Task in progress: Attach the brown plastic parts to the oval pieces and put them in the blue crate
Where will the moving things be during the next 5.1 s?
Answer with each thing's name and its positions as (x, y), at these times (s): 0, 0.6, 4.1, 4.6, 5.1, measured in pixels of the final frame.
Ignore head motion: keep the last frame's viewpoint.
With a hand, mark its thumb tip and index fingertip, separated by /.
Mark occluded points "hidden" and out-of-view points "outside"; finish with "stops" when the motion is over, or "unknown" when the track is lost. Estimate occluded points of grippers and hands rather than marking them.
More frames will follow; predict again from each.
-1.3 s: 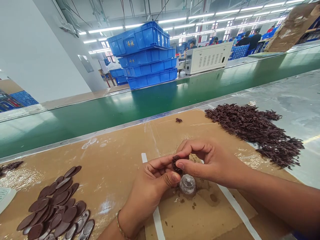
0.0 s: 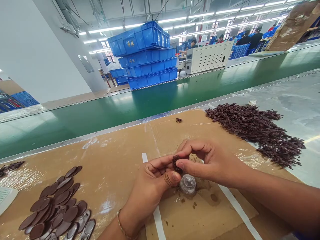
brown oval piece: hidden hidden hidden (148, 150) (146, 156)
right hand: (177, 164)/(178, 164) (177, 164)/(177, 164) outside (226, 132)/(227, 130) unknown

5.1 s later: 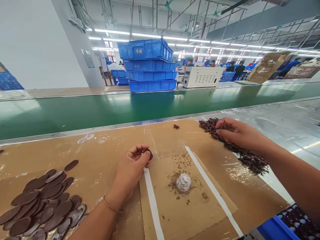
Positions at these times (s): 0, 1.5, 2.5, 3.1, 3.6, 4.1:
brown oval piece: (148, 155) (151, 156) (151, 156) (151, 155) (151, 156) (159, 157)
small brown plastic figure: hidden (184, 172) (184, 171) (186, 172) (186, 172) (185, 155)
left hand: (153, 150)/(148, 148) (161, 161)/(154, 149) (162, 160)/(155, 149) (162, 160)/(155, 149) (163, 160)/(155, 149) (167, 160)/(160, 147)

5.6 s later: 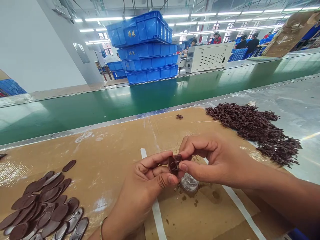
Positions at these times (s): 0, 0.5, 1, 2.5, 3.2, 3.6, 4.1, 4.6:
brown oval piece: (173, 166) (174, 167) (174, 167) (173, 166) (172, 165) (172, 165) (171, 164) (167, 173)
small brown plastic figure: (177, 162) (178, 163) (177, 164) (174, 164) (173, 162) (172, 162) (172, 162) (169, 168)
left hand: (180, 173)/(173, 154) (185, 176)/(174, 156) (181, 174)/(174, 156) (178, 174)/(172, 157) (179, 173)/(173, 158) (179, 174)/(172, 158) (178, 172)/(170, 159) (173, 167)/(163, 164)
right hand: (179, 168)/(185, 168) (180, 169)/(188, 169) (178, 171)/(187, 173) (175, 167)/(181, 171) (175, 169)/(182, 172) (173, 168)/(180, 173) (172, 172)/(180, 172) (170, 180)/(179, 182)

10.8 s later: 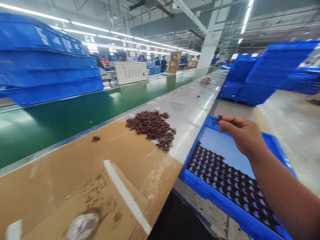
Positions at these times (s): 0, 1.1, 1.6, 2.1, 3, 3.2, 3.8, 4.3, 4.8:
brown oval piece: (214, 122) (232, 160) hidden hidden hidden hidden hidden hidden hidden
small brown plastic figure: (218, 119) (233, 159) hidden hidden hidden hidden hidden hidden hidden
small brown plastic figure: hidden hidden hidden hidden (57, 198) (70, 210) (68, 226) (69, 224) (73, 224)
right hand: (216, 122)/(217, 121) (229, 152)/(228, 150) (206, 126)/(205, 129) (146, 136)/(149, 137) (49, 208)/(59, 198) (59, 217)/(70, 212) (65, 231)/(75, 228) (70, 223)/(74, 226) (76, 228)/(78, 231)

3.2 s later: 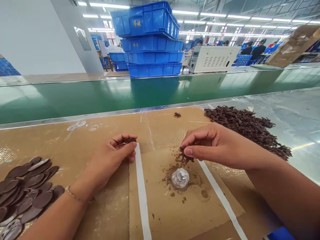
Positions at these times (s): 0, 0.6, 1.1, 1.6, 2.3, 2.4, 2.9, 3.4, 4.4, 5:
brown oval piece: (131, 141) (131, 139) (131, 139) (132, 139) (160, 159) (166, 165) (166, 165) (163, 165) (165, 166) (162, 163)
small brown plastic figure: (186, 155) (178, 165) (181, 164) (180, 165) (190, 148) (185, 150) (171, 162) (170, 162) (170, 164) (164, 160)
left hand: (139, 141)/(136, 139) (141, 142)/(135, 133) (141, 144)/(135, 133) (140, 143)/(135, 133) (168, 168)/(163, 146) (172, 175)/(169, 152) (173, 175)/(173, 151) (174, 173)/(171, 152) (175, 174)/(174, 153) (168, 166)/(167, 159)
right hand: (182, 155)/(181, 156) (180, 167)/(180, 170) (183, 164)/(183, 168) (183, 170)/(184, 173) (183, 145)/(186, 147) (181, 146)/(184, 148) (173, 163)/(170, 161) (172, 166)/(172, 168) (168, 170)/(177, 168) (165, 162)/(169, 168)

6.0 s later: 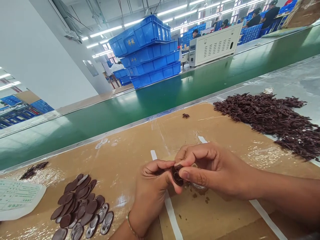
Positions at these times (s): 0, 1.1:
left hand: (182, 167)/(174, 166) (180, 167)/(176, 155)

